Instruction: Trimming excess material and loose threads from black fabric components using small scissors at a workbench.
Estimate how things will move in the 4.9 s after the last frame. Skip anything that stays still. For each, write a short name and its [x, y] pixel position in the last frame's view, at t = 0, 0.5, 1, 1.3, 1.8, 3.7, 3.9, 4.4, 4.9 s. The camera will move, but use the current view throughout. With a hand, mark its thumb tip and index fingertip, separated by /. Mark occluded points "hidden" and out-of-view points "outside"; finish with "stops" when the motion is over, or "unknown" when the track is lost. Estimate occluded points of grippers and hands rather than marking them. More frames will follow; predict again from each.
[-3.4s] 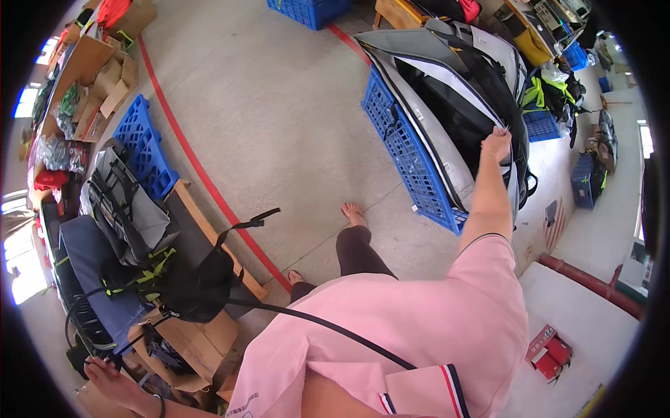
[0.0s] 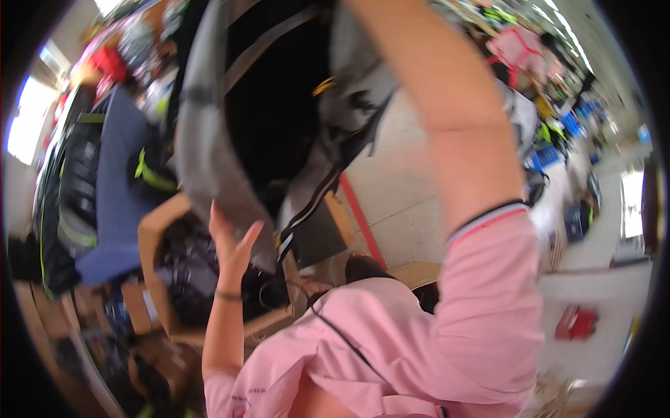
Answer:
gray and black duffel bag: [277, 115] [180, 173] [99, 247] [112, 294] [125, 291] [180, 317] [187, 324] [192, 325] [197, 326]
small thread scissors: hidden hidden hidden [53, 96] [53, 135] [116, 207] [123, 208] hidden hidden
left hand: [254, 229]/[215, 207] [178, 219]/[107, 213] unknown

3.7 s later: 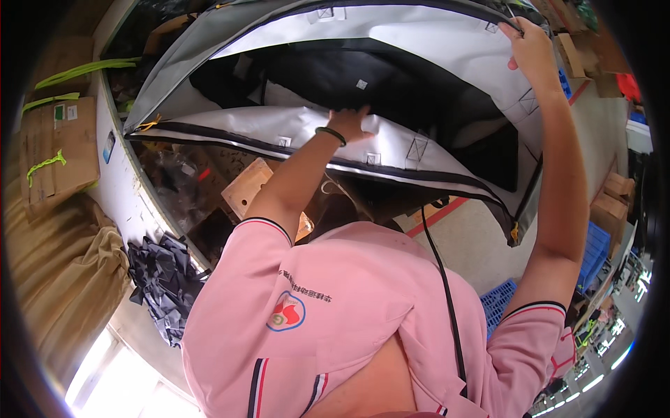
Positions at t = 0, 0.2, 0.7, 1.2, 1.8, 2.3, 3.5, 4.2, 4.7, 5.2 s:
gray and black duffel bag: [340, 99] [334, 112] [341, 124] [343, 133] [336, 153] [335, 155] [354, 163] [339, 151] [353, 146] [347, 143]
small thread scissors: [514, 23] [505, 27] hidden hidden [500, 53] [502, 52] [514, 45] [516, 37] [536, 16] [546, 29]
left hand: [365, 133]/[365, 111] [354, 171]/[361, 166] [349, 202]/[350, 202] [347, 215]/[364, 205] [348, 226]/[364, 214] [346, 226]/[363, 216] [325, 201]/[328, 196] [254, 190]/[264, 178] [289, 181]/[295, 178] [294, 174]/[297, 167]
right hand: [503, 24]/[506, 28] [495, 26]/[497, 29] [478, 28]/[485, 39] [478, 40]/[485, 50] [482, 52]/[485, 46] [487, 51]/[489, 49] [495, 49]/[505, 41] [500, 37]/[507, 36] [521, 19]/[527, 18] [533, 29]/[532, 26]

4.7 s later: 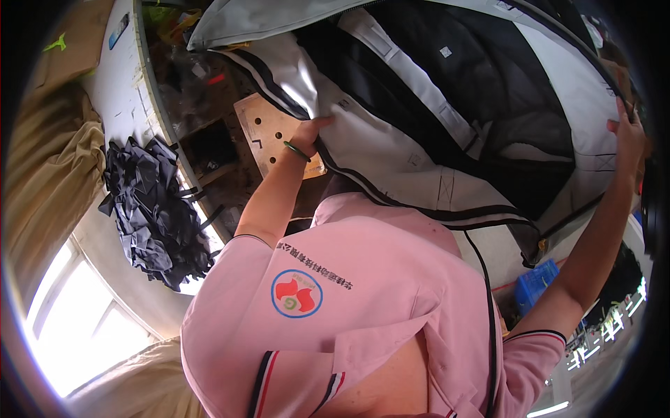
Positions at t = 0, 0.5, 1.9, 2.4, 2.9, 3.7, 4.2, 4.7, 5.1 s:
gray and black duffel bag: [429, 110] [423, 104] [427, 101] [424, 97] [414, 90] [409, 85] [415, 80] [402, 88] [403, 101]
small thread scissors: [629, 109] [630, 122] [613, 103] [609, 102] [398, 87] [481, 17] outside [500, 40] [472, 90]
left hand: [333, 115]/[338, 115] [345, 111]/[349, 104] [357, 110]/[364, 98] [359, 105]/[367, 96] [363, 101]/[370, 92] [368, 97]/[376, 87] [365, 95]/[375, 86] [359, 96]/[369, 88] [358, 90]/[368, 75]
right hand: [618, 101]/[621, 102] [621, 114]/[620, 109] [602, 95]/[603, 96] [603, 97]/[608, 89] [388, 89]/[394, 82] [470, 34]/[465, 12] outside outside [464, 100]/[471, 94]

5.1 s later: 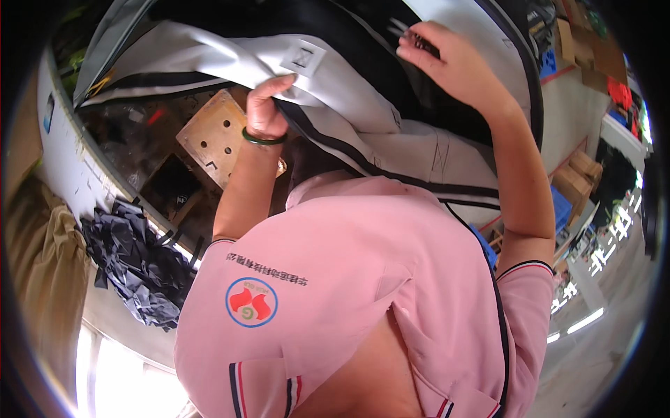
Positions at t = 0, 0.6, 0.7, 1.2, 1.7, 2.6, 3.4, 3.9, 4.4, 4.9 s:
gray and black duffel bag: [340, 73] [355, 83] [356, 81] [349, 70] [333, 44] [328, 39] [326, 41] [327, 46] [354, 74] [378, 81]
small thread scissors: [412, 37] [461, 161] [469, 161] [430, 131] [338, 68] [324, 63] [338, 68] [337, 66] [445, 194] [445, 199]
left hand: [287, 80]/[293, 60] [279, 71]/[278, 49] [278, 70]/[277, 48] [281, 71]/[282, 53] [293, 72]/[307, 58] [295, 74]/[308, 59] [294, 72]/[309, 57] [299, 73]/[314, 60] [285, 69]/[294, 55] [269, 68]/[288, 57]
right hand: [406, 50]/[413, 41] [453, 170]/[459, 160] [457, 169]/[463, 158] [419, 145]/[429, 136] [329, 87]/[355, 86] [321, 82]/[346, 77] [326, 82]/[349, 79] [327, 78]/[349, 77] [434, 198]/[442, 181] [428, 196]/[427, 187]

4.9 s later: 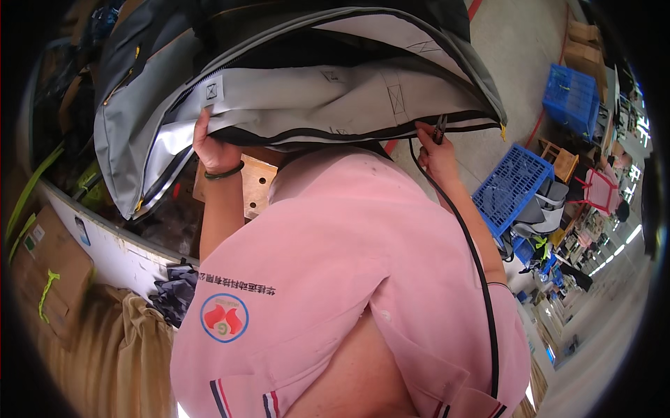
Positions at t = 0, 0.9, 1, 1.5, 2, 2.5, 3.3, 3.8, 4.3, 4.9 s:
gray and black duffel bag: [293, 63] [309, 81] [310, 79] [311, 79] [302, 56] [309, 40] hidden hidden outside outside
small thread scissors: [440, 129] [468, 125] [470, 127] [472, 136] [474, 130] [300, 9] hidden hidden [329, 27] [372, 218]
left hand: [202, 113]/[214, 94] [340, 135]/[348, 126] [343, 139]/[351, 130] [351, 137]/[358, 132] [347, 137]/[351, 124] [343, 126]/[354, 115] unknown
right hand: [419, 134]/[416, 126] [440, 131]/[442, 129] [443, 133]/[446, 130] [446, 141]/[446, 139] [469, 131]/[454, 116] [313, 22]/outside unknown

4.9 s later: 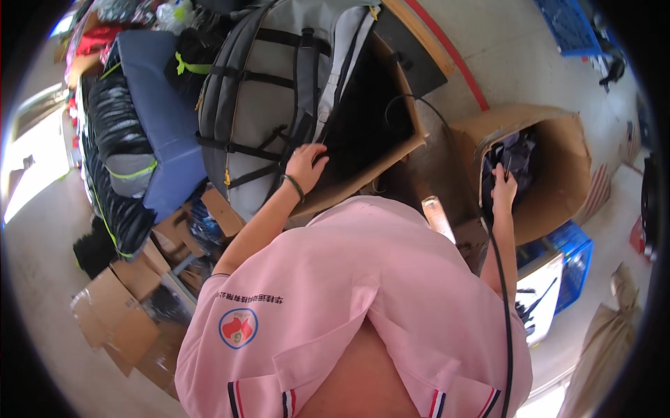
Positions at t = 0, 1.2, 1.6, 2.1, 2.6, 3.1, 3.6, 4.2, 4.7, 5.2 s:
gray and black duffel bag: [281, 94] [267, 99] [267, 106] [266, 131] [266, 130] [267, 124] [279, 102] stops
small thread scissors: [507, 169] [400, 261] [402, 268] [403, 264] [401, 267] [403, 266] [399, 278] [413, 322] [408, 335] hidden
wooden stool with holes: [437, 217] [437, 217] [437, 217] [437, 217] [437, 217] [437, 217] [437, 217] [408, 235] [403, 225] [410, 243]
left hand: [326, 159]/[324, 149] [298, 147]/[296, 117] [261, 144]/[268, 125] [228, 165]/[232, 140] [230, 161]/[234, 137] [234, 159]/[237, 136] [298, 171]/[308, 163] [381, 225]/[378, 205] [374, 198]/[373, 184] [403, 173]/[408, 167]
right hand: [499, 165]/[493, 173] [393, 259]/[391, 263] [398, 263]/[395, 265] [399, 261]/[395, 264] [396, 265]/[393, 267] [398, 264]/[394, 267] [395, 278]/[394, 280] [410, 322]/[417, 319] [407, 333]/[409, 332] [404, 332]/[402, 331]

